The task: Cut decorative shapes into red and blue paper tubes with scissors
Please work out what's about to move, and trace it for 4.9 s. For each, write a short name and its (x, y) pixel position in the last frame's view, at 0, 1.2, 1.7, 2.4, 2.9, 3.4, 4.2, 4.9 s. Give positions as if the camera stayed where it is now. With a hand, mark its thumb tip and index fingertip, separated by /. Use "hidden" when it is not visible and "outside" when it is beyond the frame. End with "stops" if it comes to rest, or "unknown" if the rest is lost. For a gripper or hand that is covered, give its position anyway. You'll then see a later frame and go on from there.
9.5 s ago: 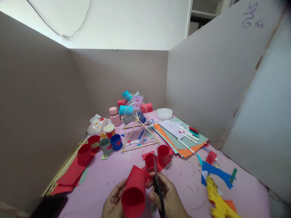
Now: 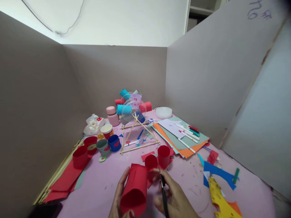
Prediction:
red paper tube: (135, 190) (133, 192) (135, 195) (133, 197) (133, 196) (133, 196) (135, 185) (129, 187)
black-handled scissors: (163, 187) (156, 187) (155, 189) (155, 194) (158, 194) (159, 195) (160, 185) (160, 185)
right hand: (151, 201)/(151, 172) (150, 202)/(148, 185) (150, 208)/(147, 188) (155, 214)/(143, 202) (153, 213)/(149, 201) (151, 213)/(152, 204) (152, 199)/(152, 194) (155, 195)/(150, 184)

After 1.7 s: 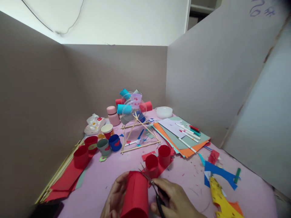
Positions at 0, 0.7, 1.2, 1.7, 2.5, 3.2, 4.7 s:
red paper tube: (135, 195) (134, 196) (134, 195) (134, 195) (135, 185) (130, 186) (140, 199)
black-handled scissors: (156, 189) (156, 194) (159, 194) (160, 194) (160, 185) (161, 184) (158, 180)
left hand: (115, 209)/(128, 175) (119, 209)/(129, 176) (120, 206)/(128, 176) (120, 204)/(128, 174) (127, 180)/(135, 164) (119, 184)/(131, 166) (124, 177)/(121, 187)
right hand: (150, 208)/(148, 188) (156, 214)/(144, 202) (153, 212)/(150, 200) (151, 212)/(153, 203) (152, 198)/(153, 193) (155, 194)/(150, 183) (161, 189)/(155, 170)

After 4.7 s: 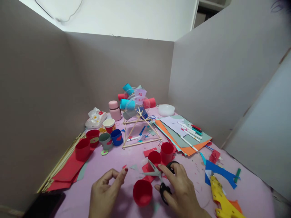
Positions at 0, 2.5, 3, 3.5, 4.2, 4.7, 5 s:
red paper tube: (143, 193) (129, 180) hidden hidden (133, 182) (134, 182) (138, 183)
left hand: (127, 171)/(124, 181) (112, 179)/(125, 157) unknown
right hand: (163, 184)/(158, 166) (147, 192)/(150, 177) (150, 190)/(154, 181) (151, 191)/(156, 186) (156, 192)/(165, 189) (156, 195)/(156, 184) (154, 195)/(154, 181)

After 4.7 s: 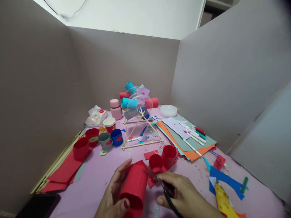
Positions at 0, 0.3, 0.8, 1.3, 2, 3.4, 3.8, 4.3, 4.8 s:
red paper tube: (134, 190) (139, 192) (137, 192) (137, 193) (140, 193) (140, 194) (140, 195) (138, 196) (138, 197)
left hand: (125, 197)/(130, 162) (132, 202)/(135, 165) (126, 200)/(133, 164) (129, 202)/(133, 164) (134, 208)/(135, 165) (132, 208)/(136, 165) (132, 206)/(135, 164) (130, 206)/(135, 163) (128, 206)/(135, 165)
right hand: (157, 204)/(157, 191) (155, 203)/(155, 187) (154, 199)/(159, 194) (156, 203)/(159, 195) (157, 201)/(164, 197) (156, 201)/(156, 189) (155, 200)/(163, 199) (156, 200)/(154, 185) (158, 209)/(153, 195)

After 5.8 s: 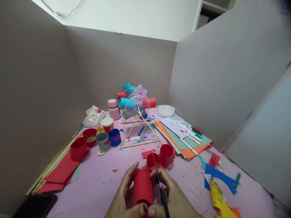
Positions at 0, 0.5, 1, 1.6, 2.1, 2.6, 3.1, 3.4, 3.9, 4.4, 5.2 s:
red paper tube: (142, 190) (143, 188) (125, 185) (124, 178) (116, 168) (116, 168) (117, 170) (124, 168) (145, 190) (140, 191) (125, 188)
black-handled scissors: (161, 185) (162, 179) (154, 183) (153, 179) (152, 180) (159, 171) (160, 171) (163, 176) (166, 186) (165, 186) (153, 185)
left hand: (140, 203)/(137, 165) (133, 191)/(132, 162) (109, 175)/(124, 161) (124, 169)/(123, 160) (136, 186)/(141, 181) (134, 192)/(135, 200) (113, 165)/(110, 159) (111, 169)/(111, 165) unknown
right hand: outside/(150, 179) (152, 203)/(152, 175) (154, 191)/(148, 190) (156, 190)/(152, 170) (159, 185)/(150, 171) (165, 179)/(158, 164) (159, 180)/(158, 166) (157, 187)/(160, 169) outside/(156, 169) (157, 212)/(155, 170) (146, 211)/(146, 186)

